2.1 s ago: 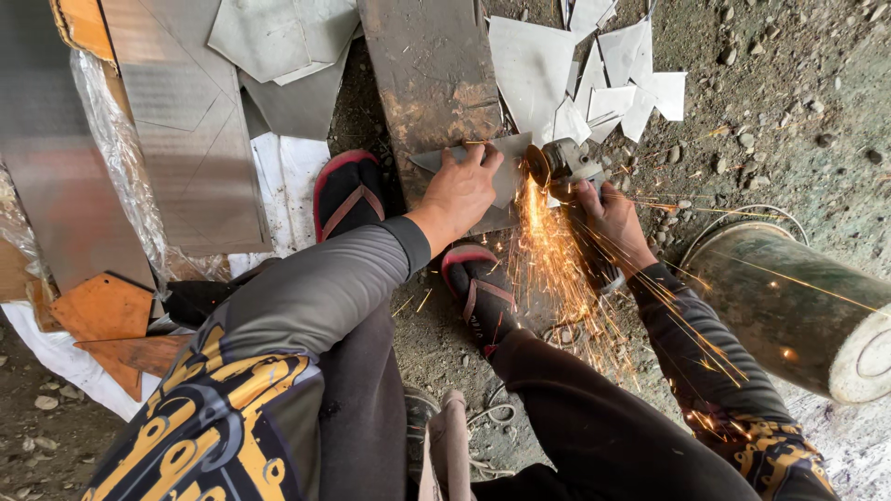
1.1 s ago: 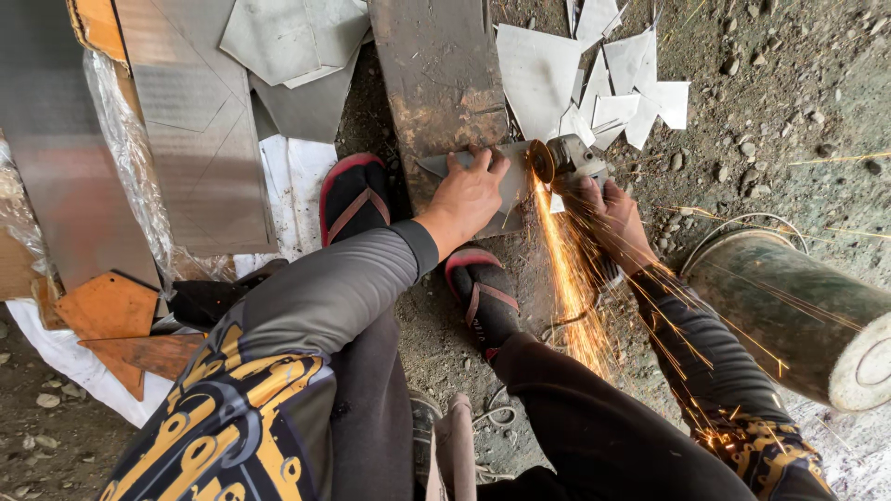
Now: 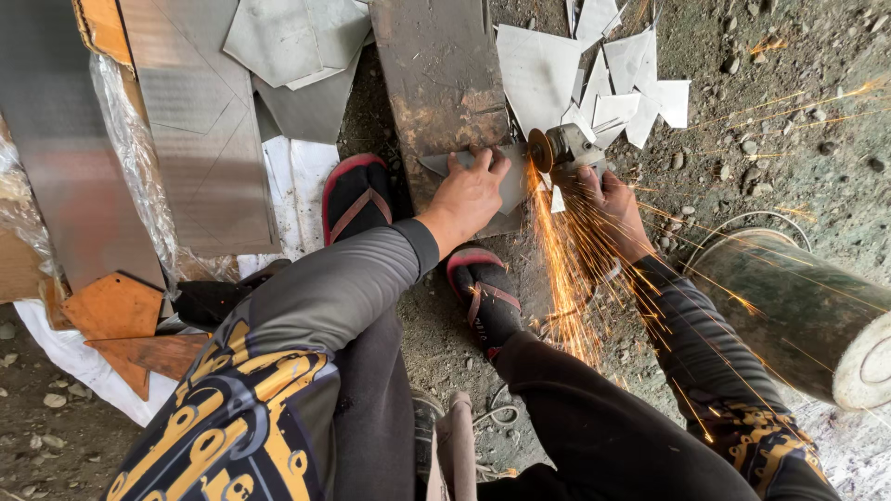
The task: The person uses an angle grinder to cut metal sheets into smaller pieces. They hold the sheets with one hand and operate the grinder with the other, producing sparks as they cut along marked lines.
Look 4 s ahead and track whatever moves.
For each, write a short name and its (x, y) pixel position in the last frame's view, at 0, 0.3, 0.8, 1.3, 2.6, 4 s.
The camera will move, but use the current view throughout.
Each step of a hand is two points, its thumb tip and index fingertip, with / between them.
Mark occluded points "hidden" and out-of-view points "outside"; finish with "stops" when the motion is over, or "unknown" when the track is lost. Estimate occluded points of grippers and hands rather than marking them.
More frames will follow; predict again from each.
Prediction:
right hand: (585, 169)/(586, 191) (584, 165)/(582, 182) (588, 182)/(585, 192) (587, 189)/(588, 206) (586, 177)/(593, 198) (585, 172)/(582, 188)

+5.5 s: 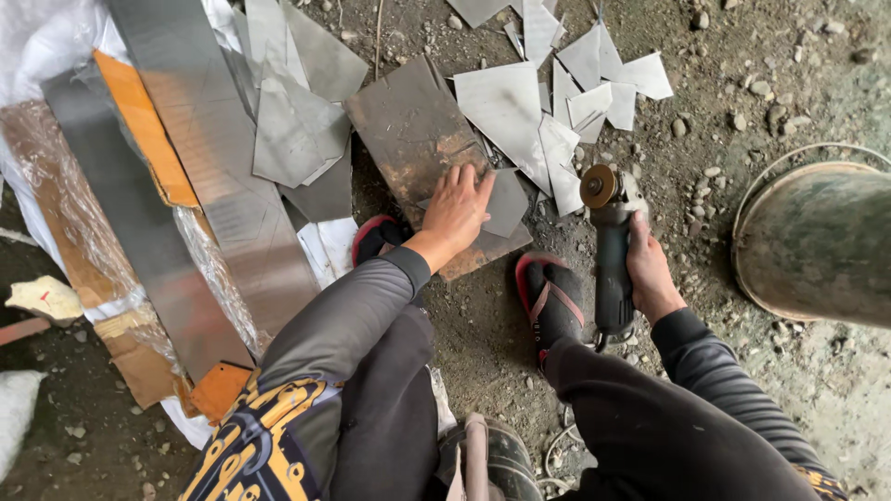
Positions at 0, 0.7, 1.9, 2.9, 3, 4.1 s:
angle grinder: (613, 250) (617, 257) (609, 268) (564, 244) (565, 244) (568, 269)
small pointed sheet metal piece: (498, 202) (497, 259) (448, 173) (425, 141) (436, 159) (436, 159)
left hand: (487, 216)/(489, 170) (497, 232)/(492, 211) (382, 155)/(378, 151) (421, 189)/(439, 193) (424, 195)/(443, 197) (546, 475)/(572, 459)
right hand: (641, 210)/(611, 232) (654, 229)/(616, 240) (644, 226)/(616, 232) (586, 217)/(564, 229) (588, 217)/(565, 227) (591, 236)/(568, 246)

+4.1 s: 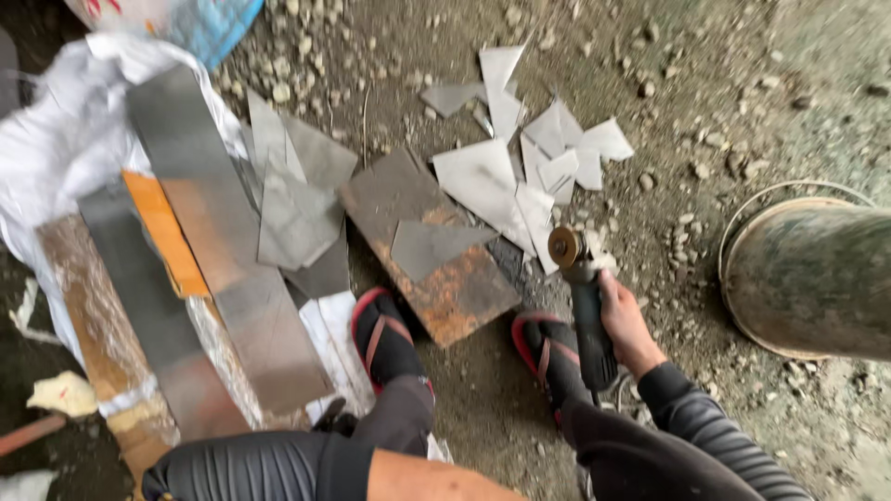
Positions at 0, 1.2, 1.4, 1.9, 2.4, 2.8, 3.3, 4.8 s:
angle grinder: (586, 299) (552, 293) (575, 270) (579, 266) (576, 261) (573, 254) (566, 250) (576, 237)
small pointed sheet metal piece: (433, 246) (431, 247) (456, 206) (470, 224) (455, 222) (450, 223) (448, 225) (444, 221)
left hand: outside (437, 257)/(431, 227) (452, 234)/(451, 197) (474, 238)/(466, 206) (482, 234)/(475, 201) (482, 228)/(467, 194) stops
right hand: (605, 264)/(584, 275) (573, 278)/(567, 292) (585, 248)/(575, 258) (592, 242)/(586, 252) (582, 236)/(580, 250) (576, 232)/(580, 243) (569, 225)/(574, 227) (576, 218)/(581, 221)

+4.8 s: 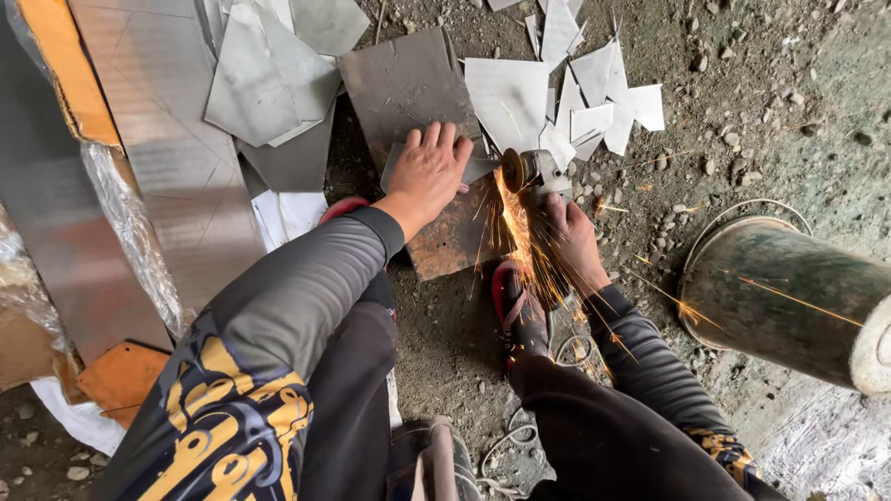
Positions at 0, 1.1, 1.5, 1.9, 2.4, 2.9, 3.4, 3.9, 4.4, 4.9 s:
angle grinder: (547, 217) (569, 239) (609, 248) (608, 243) (608, 244) (598, 239) (559, 253) (614, 239) (612, 253) (601, 251)
small pointed sheet metal piece: (439, 164) (431, 163) (424, 188) (432, 185) (428, 190) (350, 89) stops
large tapered sheet metal piece: (508, 100) (508, 100) (508, 100) (508, 100) (508, 100) (508, 100) (508, 100) (508, 100) (582, 116) (535, 111)
left hand: (465, 188)/(458, 145) (457, 177)/(454, 139) (458, 175)/(439, 143) (436, 197)/(418, 154) (423, 196)/(408, 179) (520, 198)/(506, 184) outside outside (563, 116)/(558, 98) (503, 89)/(500, 57)
right hand: (557, 198)/(553, 203) (596, 214)/(570, 229) (649, 227)/(607, 240) (649, 218)/(606, 233) (648, 221)/(606, 235) (630, 216)/(595, 226) (583, 233)/(558, 241) (659, 206)/(623, 215) (649, 229)/(612, 240) (643, 229)/(604, 238)

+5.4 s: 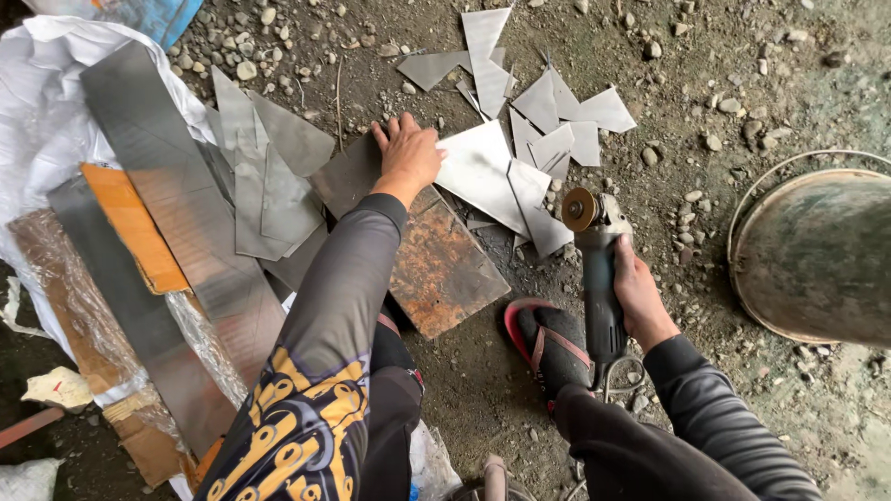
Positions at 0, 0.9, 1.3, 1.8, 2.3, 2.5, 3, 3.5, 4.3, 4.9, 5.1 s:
angle grinder: (599, 269) (567, 267) (562, 263) (557, 261) (554, 256) (554, 256) (553, 255) (554, 254) (559, 252) (556, 247) (559, 265)
large tapered sheet metal piece: (480, 168) (413, 250) (407, 259) (406, 260) (405, 260) (405, 259) (403, 262) (403, 263) (404, 260) (409, 262) (411, 265)
left hand: (446, 151)/(433, 140) (381, 292)/(384, 298) (380, 308)/(379, 302) (391, 290)/(391, 288) (390, 291)/(393, 291) (390, 291)/(391, 291) (392, 292)/(390, 301) (394, 293)/(393, 302) (395, 290)/(392, 296) (399, 293)/(392, 298) (402, 292)/(394, 304)
right hand: (626, 237)/(597, 254) (577, 239)/(574, 254) (565, 237)/(570, 249) (557, 235)/(563, 239) (554, 230)/(563, 235) (552, 230)/(562, 236) (550, 228)/(564, 241) (548, 228)/(558, 235) (554, 226)/(565, 231) stops

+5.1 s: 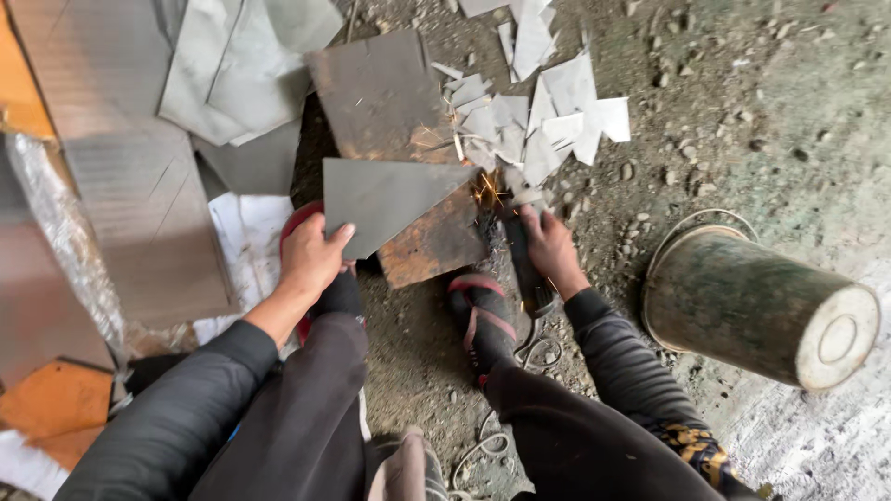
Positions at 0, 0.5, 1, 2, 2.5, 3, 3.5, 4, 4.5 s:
angle grinder: (521, 244) (523, 240) (543, 246) (551, 249) (541, 248) (533, 246) (529, 248) (525, 249) (530, 255)
large tapered sheet metal piece: (381, 198) (382, 194) (362, 84) (399, 148) (426, 176) (433, 181) (439, 165) (436, 159) (439, 170)
left hand: (352, 225)/(335, 235) (345, 221)/(337, 228) (281, 80)/(281, 73) (417, 94)/(419, 87) (438, 136)/(471, 100) (451, 194)/(473, 142) (443, 183)/(447, 125) (435, 179)/(429, 149) (435, 181)/(430, 162)
right hand: (529, 205)/(534, 216) (530, 211)/(529, 223) (561, 218)/(545, 231) (574, 221)/(553, 232) (560, 224)/(546, 241) (547, 223)/(542, 239) (538, 228)/(533, 225) (533, 226)/(534, 228) (539, 223)/(536, 228)

